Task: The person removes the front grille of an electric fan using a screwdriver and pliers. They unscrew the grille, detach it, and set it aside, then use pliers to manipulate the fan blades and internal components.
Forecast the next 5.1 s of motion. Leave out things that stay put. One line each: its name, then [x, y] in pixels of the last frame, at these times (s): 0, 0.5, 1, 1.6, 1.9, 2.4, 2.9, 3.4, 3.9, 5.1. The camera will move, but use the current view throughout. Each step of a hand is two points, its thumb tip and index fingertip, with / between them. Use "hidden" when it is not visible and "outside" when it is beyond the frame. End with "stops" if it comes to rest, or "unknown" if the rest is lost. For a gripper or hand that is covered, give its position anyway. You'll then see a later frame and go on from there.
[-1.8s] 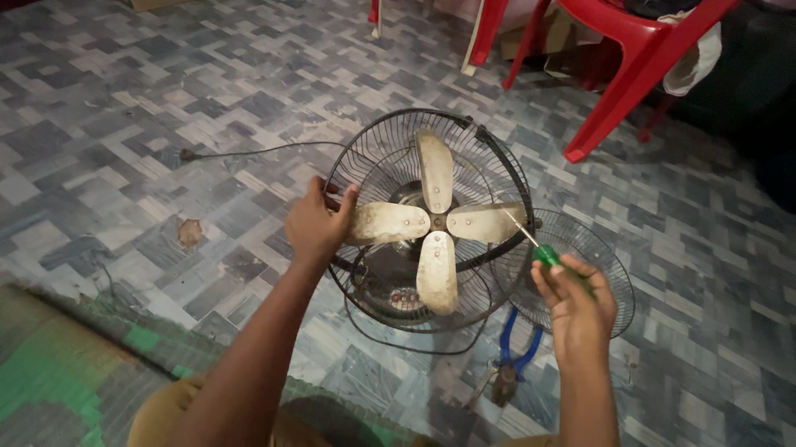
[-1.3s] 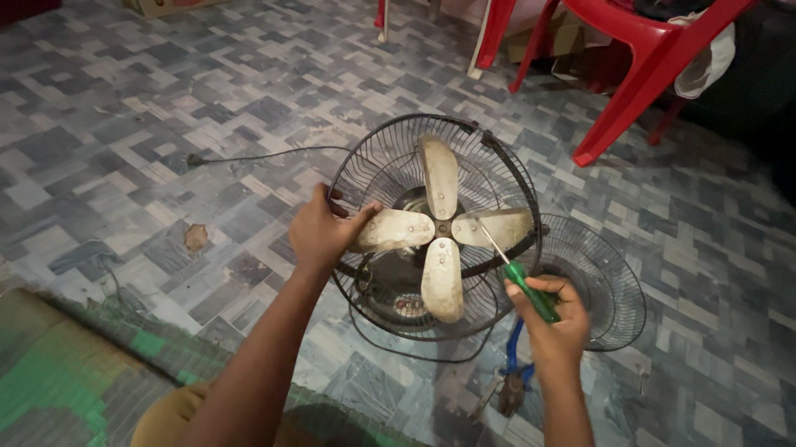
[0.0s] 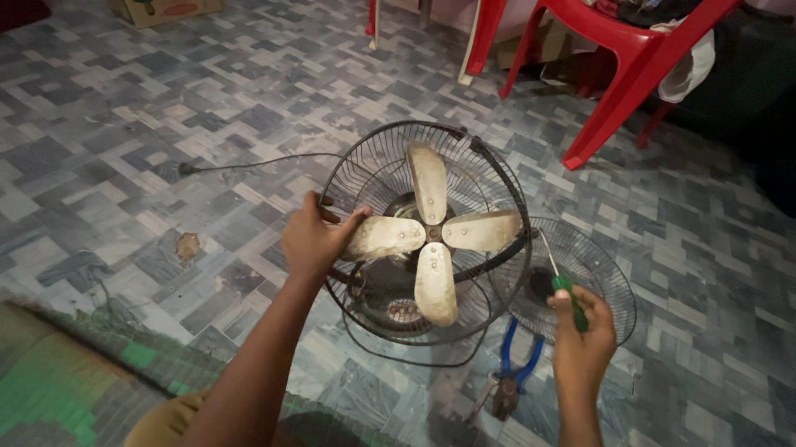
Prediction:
green-handled screwdriver: [560, 282] [545, 282] [543, 275] [567, 307] [511, 333] [450, 323] stops
small silver wrench: [481, 400] [481, 400] [481, 400] [481, 400] [481, 400] [481, 400] [470, 401] [577, 290] [546, 247] [525, 256]
left hand: [371, 214]/[324, 211] [354, 200]/[326, 207] [336, 195]/[323, 207] [330, 193]/[324, 206] stops
right hand: [560, 296]/[570, 289] [537, 299]/[553, 286] [543, 297]/[548, 280] [570, 321]/[579, 320] [516, 336]/[522, 344] [484, 359]/[492, 360] [476, 384]/[485, 378] [586, 290]/[600, 289] [550, 246]/[557, 238] [530, 248]/[529, 238]

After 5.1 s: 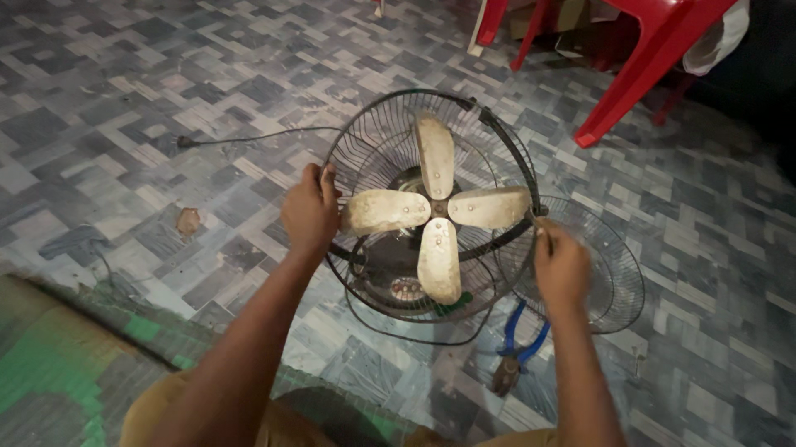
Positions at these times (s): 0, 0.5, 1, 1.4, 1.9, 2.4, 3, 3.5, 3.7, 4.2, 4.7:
small silver wrench: [542, 232] [533, 232] [547, 230] [563, 205] [490, 235] [448, 238] [452, 229] [462, 219] [455, 227] [457, 236] [500, 239]
left hand: [331, 167]/[324, 180] [331, 166]/[326, 178] [331, 167]/[324, 181] [330, 167]/[325, 175] [328, 165]/[322, 177] [330, 167]/[323, 181] [330, 167]/[323, 181] [332, 168]/[323, 178] [334, 167]/[324, 178] [347, 168]/[329, 180] [372, 181]/[333, 182]
right hand: [542, 227]/[541, 216] [528, 247]/[539, 228] [539, 236]/[544, 219] [562, 219]/[563, 200] [491, 240]/[499, 231] [450, 248]/[455, 238] [452, 250]/[459, 234] [480, 233]/[476, 218] [462, 245]/[466, 231] [462, 242]/[466, 230] [510, 248]/[510, 236]

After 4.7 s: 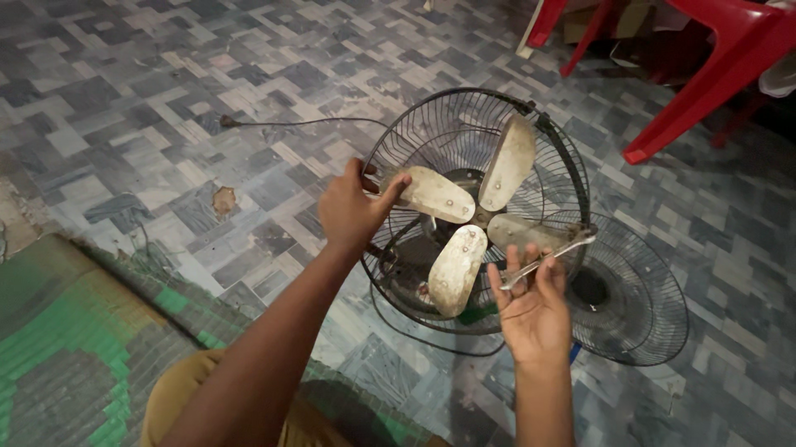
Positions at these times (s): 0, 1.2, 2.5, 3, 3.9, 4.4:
small silver wrench: [547, 258] [544, 261] [502, 253] [504, 248] [484, 251] [443, 237]
left hand: [411, 179]/[369, 176] [382, 162]/[366, 175] [384, 166]/[364, 176] [374, 174]/[365, 176] [376, 168]/[367, 179] [369, 162]/[367, 181]
right hand: [550, 266]/[551, 252] [557, 268]/[555, 259] [514, 270]/[502, 276] [512, 261]/[512, 264] [483, 264]/[487, 277] [434, 234]/[432, 252]

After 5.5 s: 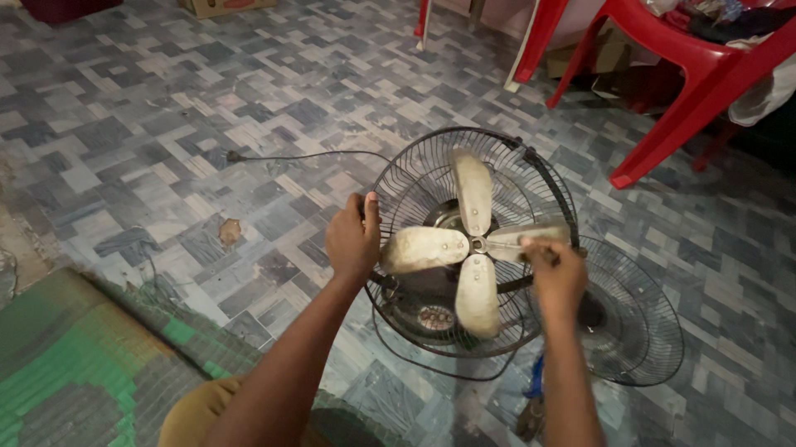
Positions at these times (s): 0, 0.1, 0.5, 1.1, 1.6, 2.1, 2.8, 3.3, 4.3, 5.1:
small silver wrench: [512, 247] [511, 259] [563, 301] [475, 305] [521, 323] [502, 304] [501, 298] [479, 290] [507, 275] [508, 314]
left hand: [373, 195]/[369, 212] [374, 195]/[368, 209] [375, 198]/[368, 214] [416, 223]/[368, 214] [415, 225]/[366, 214] [413, 224]/[366, 210] [411, 221]/[365, 208] [407, 219]/[366, 208] [401, 211]/[367, 210] [398, 213]/[365, 209]
right hand: [525, 245]/[531, 244] [524, 261]/[530, 265] [573, 292]/[557, 299] [496, 304]/[495, 317] [543, 328]/[537, 342] [511, 313]/[503, 314] [511, 312]/[509, 316] [492, 310]/[490, 307] [509, 275]/[512, 266] [506, 316]/[509, 302]

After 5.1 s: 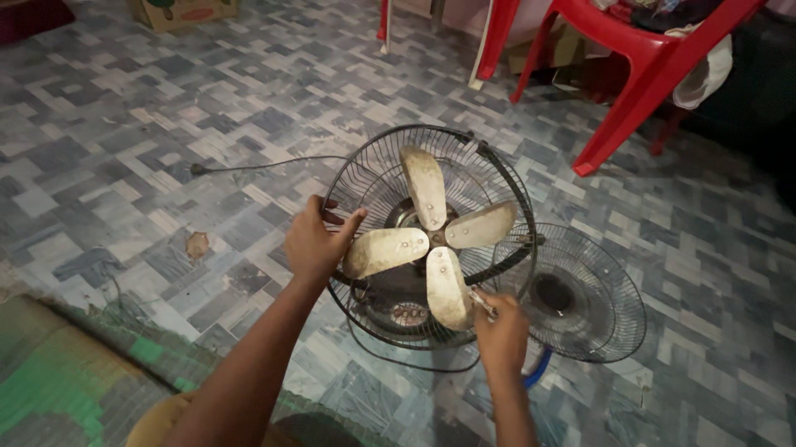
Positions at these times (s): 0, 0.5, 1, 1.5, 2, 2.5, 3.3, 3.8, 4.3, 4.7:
small silver wrench: [479, 302] [459, 317] [480, 302] [475, 297] [468, 289] [469, 287] [469, 292] [500, 256] [456, 203] [484, 211]
left hand: [362, 211]/[330, 209] [365, 213]/[327, 208] [369, 214]/[327, 205] [368, 211]/[328, 204] [368, 210]/[328, 203] [368, 210]/[329, 206] [365, 210]/[329, 208] [342, 198]/[331, 207] stops
right hand: [477, 304]/[479, 291] [457, 319]/[460, 309] [477, 307]/[485, 301] [481, 300]/[485, 301] [476, 302]/[479, 297] [474, 309]/[477, 296] [473, 307]/[478, 294] [505, 267]/[513, 271] [452, 220]/[469, 207] [493, 216]/[499, 208]

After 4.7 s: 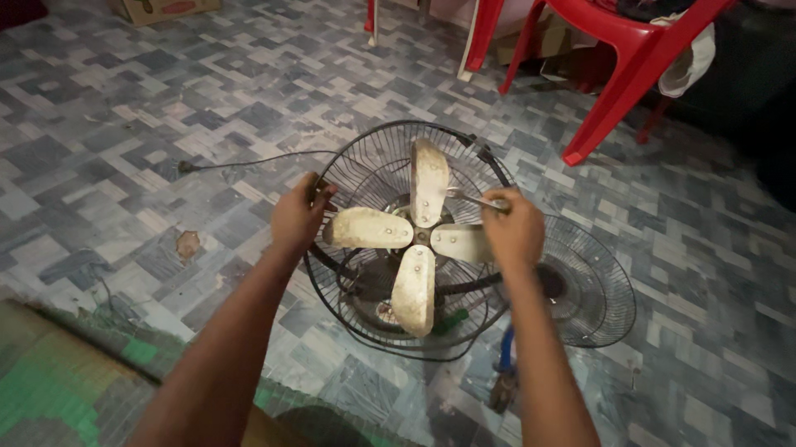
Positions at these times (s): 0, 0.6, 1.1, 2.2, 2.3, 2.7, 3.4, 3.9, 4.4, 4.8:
black wire-cage fan with cream blades: [422, 236] [428, 238] [429, 247] [426, 247] [426, 245] [427, 245] [427, 247] [429, 246] stops
small silver wrench: [476, 200] [518, 215] [528, 228] [572, 241] [578, 278] [506, 336] [486, 327] stops
blue-handled pliers: [505, 370] [505, 370] [505, 370] [505, 370] [505, 370] [505, 370] [504, 343] [490, 337] [535, 332] [636, 297]
left hand: [334, 187]/[323, 188] [337, 185]/[338, 184] [342, 188]/[339, 188] stops
right hand: [485, 205]/[491, 197] [521, 224]/[537, 231] [524, 228]/[541, 224] [576, 253]/[566, 251] [578, 284]/[570, 283] [504, 343]/[498, 340] [512, 343]/[530, 349] [509, 339]/[530, 343] [600, 314]/[626, 327] [727, 274]/[708, 271]

